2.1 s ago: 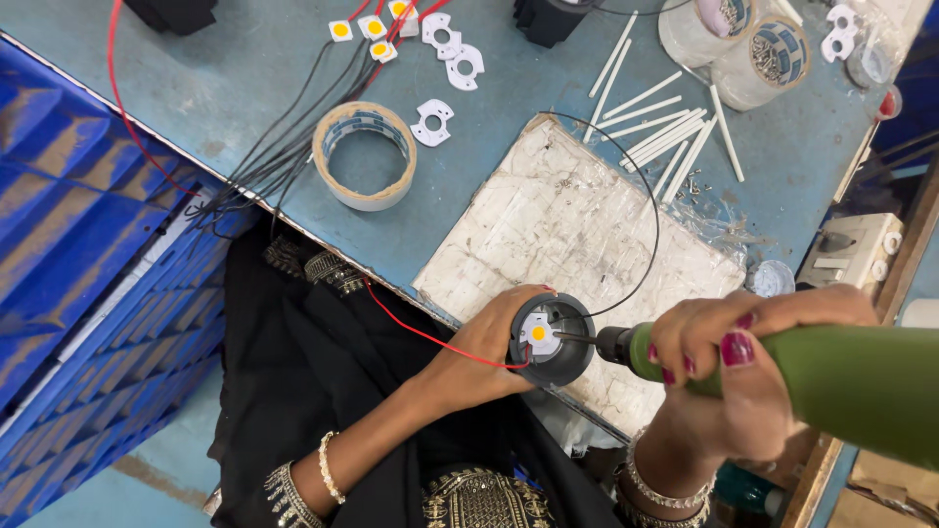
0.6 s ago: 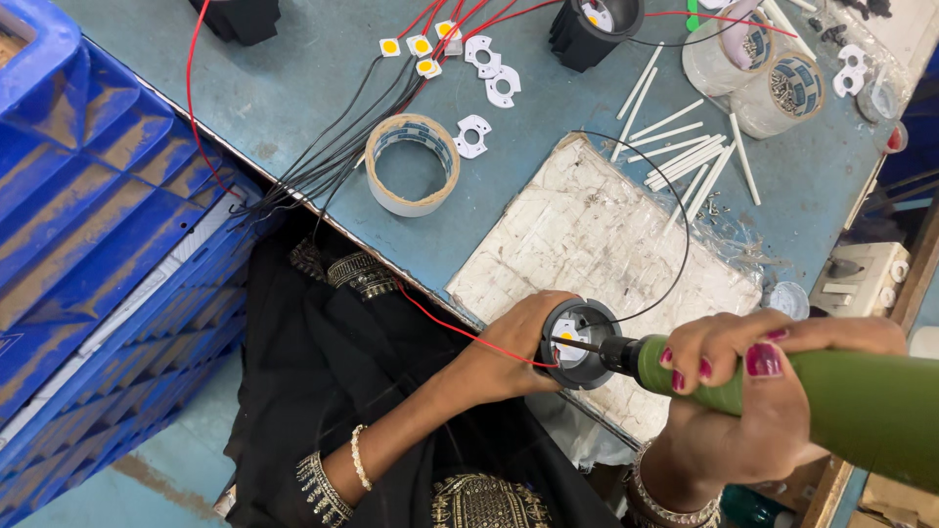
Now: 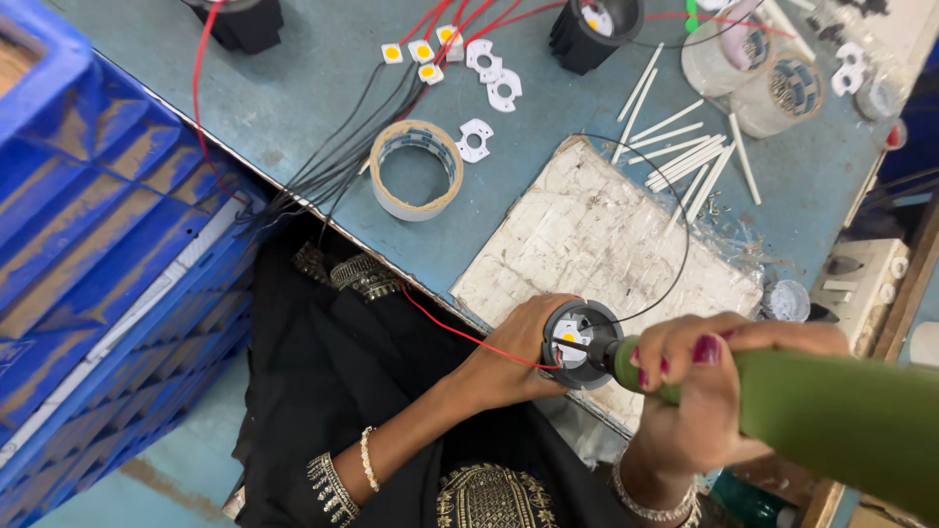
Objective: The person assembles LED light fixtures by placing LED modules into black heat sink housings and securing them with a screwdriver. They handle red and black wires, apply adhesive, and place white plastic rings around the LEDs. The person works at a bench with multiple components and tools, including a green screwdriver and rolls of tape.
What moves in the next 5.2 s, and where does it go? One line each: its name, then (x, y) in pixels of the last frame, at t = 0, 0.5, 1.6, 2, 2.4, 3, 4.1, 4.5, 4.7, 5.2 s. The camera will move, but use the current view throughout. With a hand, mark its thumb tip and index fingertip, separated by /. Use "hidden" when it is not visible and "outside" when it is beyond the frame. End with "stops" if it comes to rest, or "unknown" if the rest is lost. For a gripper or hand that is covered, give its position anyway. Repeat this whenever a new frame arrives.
green electric screwdriver: (807, 396) outside hidden hidden hidden hidden hidden hidden hidden hidden
black housing with wired LED: (582, 345) (583, 356) (590, 353) (586, 350) (584, 345) (576, 324) (578, 338) (570, 348) (558, 336) (552, 336)
left hand: (566, 387)/(576, 302) (569, 402)/(580, 313) (585, 367)/(601, 302) (573, 347)/(588, 288) (568, 345)/(579, 281) (551, 318)/(563, 256) (559, 338)/(572, 270) (562, 360)/(585, 291) (550, 328)/(565, 262) (481, 291)/(534, 258)
right hand: (821, 416)/(727, 355) outside (609, 351)/(627, 314) (781, 438)/(765, 413) (746, 509)/(738, 484) (639, 427)/(634, 433) (611, 373)/(609, 379) (589, 347)/(599, 339) (600, 369)/(596, 334) (584, 350)/(582, 288)

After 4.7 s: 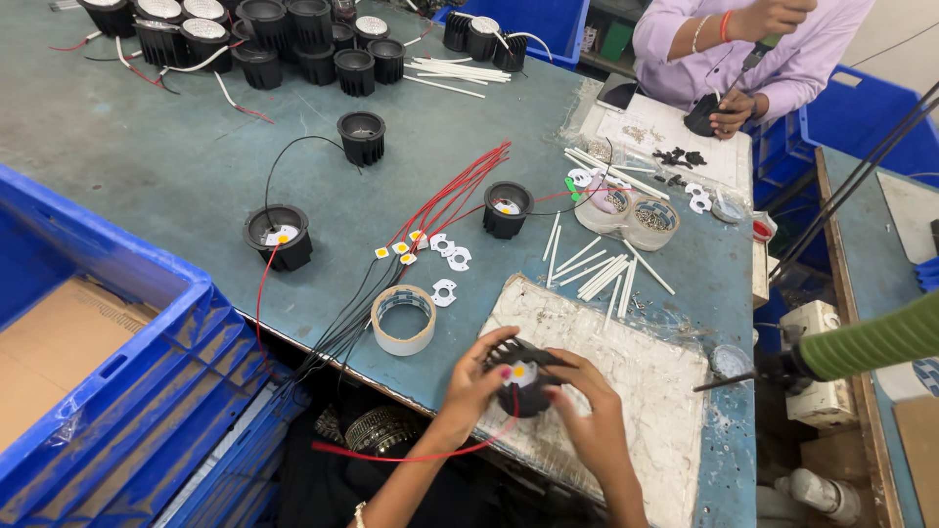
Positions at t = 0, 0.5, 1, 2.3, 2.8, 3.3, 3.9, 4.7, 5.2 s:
black housing with wired LED: (522, 377) (514, 372) (535, 427) (545, 372) (526, 365) (528, 365) (520, 364) (532, 376) (536, 384)
left hand: (512, 370)/(514, 329) (452, 346)/(487, 324) (379, 260)/(372, 252) (508, 342)/(536, 352) (494, 337)/(524, 337) (494, 336)/(519, 337) (482, 327)/(520, 336) (505, 337)/(532, 330) (517, 347)/(545, 335)
right hand: (554, 387)/(549, 369) (537, 375)/(529, 339) (560, 412)/(529, 378) (566, 364)/(548, 357) (547, 431)/(528, 413) (683, 363)/(668, 351) (592, 416)/(595, 438) (558, 391)/(564, 416) (545, 402)/(547, 413)

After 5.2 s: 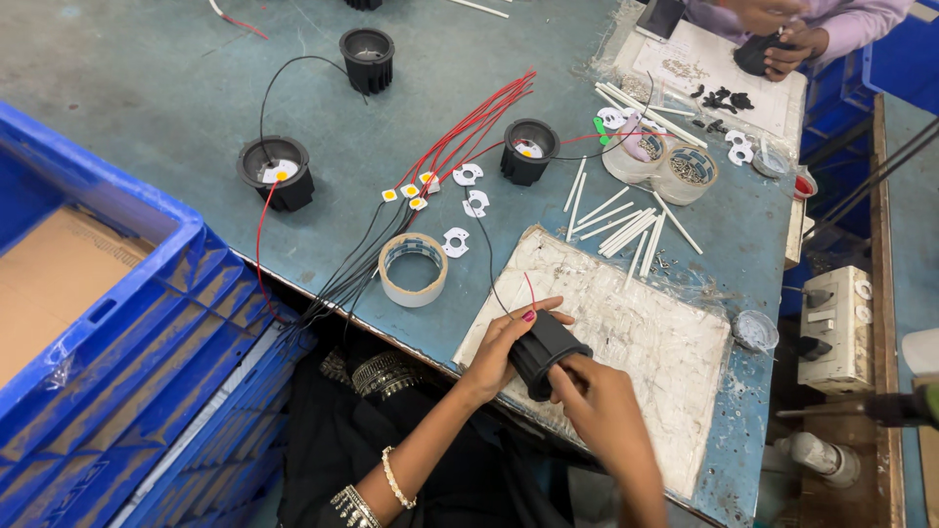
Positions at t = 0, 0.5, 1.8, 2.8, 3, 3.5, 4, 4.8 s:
black housing with wired LED: (547, 353) (536, 365) (543, 314) (529, 325) (527, 319) (531, 323) (529, 323) (501, 312)
left hand: (530, 314)/(561, 302) (526, 308)/(564, 320) (508, 289)/(516, 272) (525, 337)/(527, 275) (519, 325)/(522, 274) (512, 322)/(513, 280) (506, 315)/(512, 290) (490, 295)/(489, 293)
right hand: (556, 373)/(556, 382) (554, 287)/(543, 290) (592, 249)/(571, 267) (585, 248)/(566, 267) (586, 250)/(567, 268) (583, 250)/(564, 269) (579, 251)/(562, 272) (553, 278)/(529, 275)

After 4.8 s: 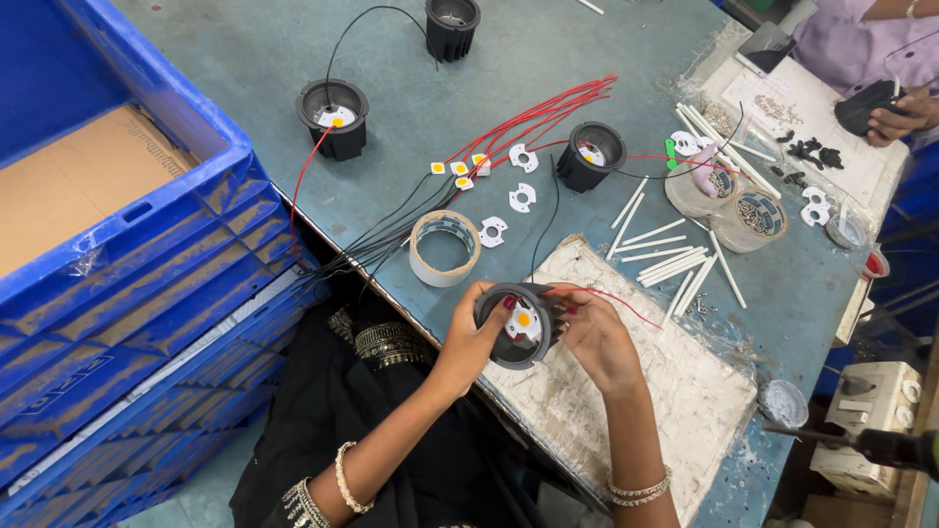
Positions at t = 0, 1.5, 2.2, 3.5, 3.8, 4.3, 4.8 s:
black housing with wired LED: (518, 323) (533, 350) (539, 352) (529, 339) (528, 340) (520, 326) (543, 364)
left hand: (511, 302)/(510, 300) (528, 328)/(521, 323) (525, 329)/(526, 315) (511, 317)/(511, 303) (509, 318)/(508, 302) (499, 323)/(496, 293) (517, 361)/(517, 319)
right hand: (581, 302)/(556, 291) (579, 298)/(600, 270) (572, 299)/(573, 282) (575, 309)/(590, 286) (580, 303)/(597, 287) (583, 300)/(571, 275) (617, 278)/(604, 267)

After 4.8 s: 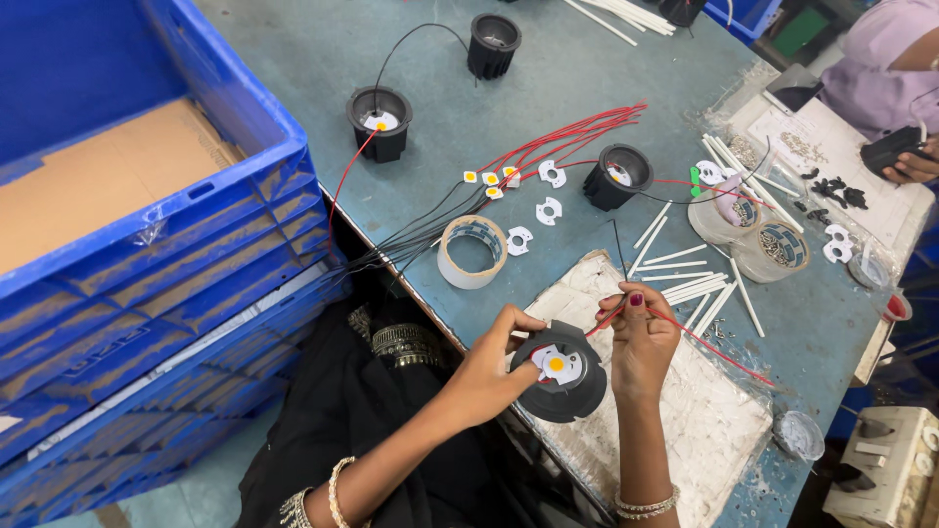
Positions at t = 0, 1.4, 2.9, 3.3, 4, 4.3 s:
black housing with wired LED: (559, 373) (671, 152) stops
empty black housing: (493, 45) (493, 45) (606, 336) stops
left hand: (534, 368)/(537, 327) (654, 123)/(615, 121) (598, 373)/(601, 345) (565, 382)/(558, 361) (606, 297)/(603, 292) (605, 268)/(604, 266)
right hand: (636, 296)/(623, 285) (540, 321)/(535, 319) (698, 298)/(681, 300) stops

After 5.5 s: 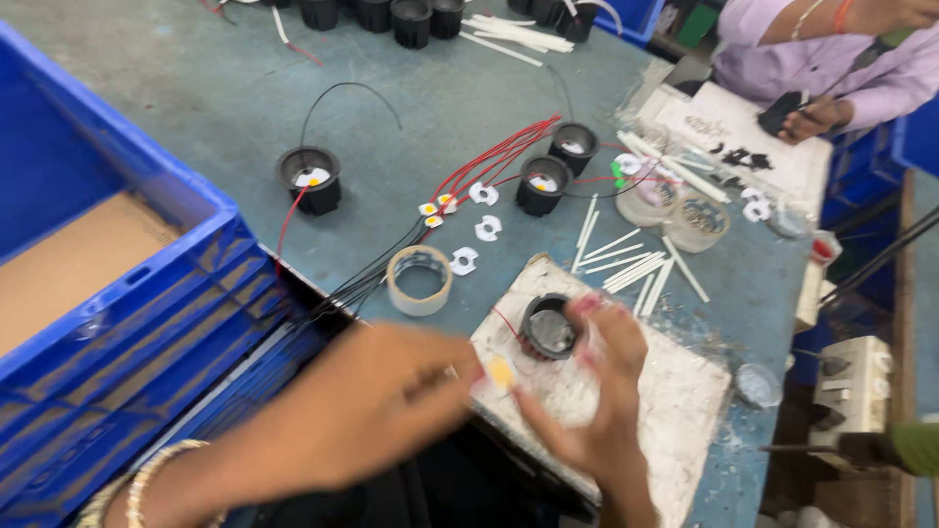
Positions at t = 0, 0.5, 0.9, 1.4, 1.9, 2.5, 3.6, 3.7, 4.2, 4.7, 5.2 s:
LED chip with red and black wires: (500, 373) (596, 467) (611, 437) (613, 423) (617, 424) (616, 422) (615, 421) (614, 419) (612, 414) (607, 400) (604, 396)
white paste applicator stick: hidden hidden hidden hidden (761, 378) (753, 385) (761, 393) (765, 392) (752, 394) (653, 402) (611, 403)
left hand: (471, 388)/(462, 384) (585, 458)/(603, 433) (607, 435)/(607, 435) (603, 412)/(600, 422) (606, 414)/(603, 422) (607, 412)/(602, 421) (606, 411)/(597, 419) (604, 410)/(596, 417) (603, 405)/(596, 413) (593, 395)/(598, 403) (589, 388)/(594, 401)
right hand: (529, 387)/(587, 351) (649, 487)/(621, 523) (739, 469)/(725, 464) (756, 381)/(760, 374) (773, 379)/(773, 378) (767, 391)/(759, 387) (786, 407)/(780, 406) (787, 405)/(784, 404) (762, 398)/(759, 393) (678, 424)/(670, 413) (617, 425)/(621, 414)

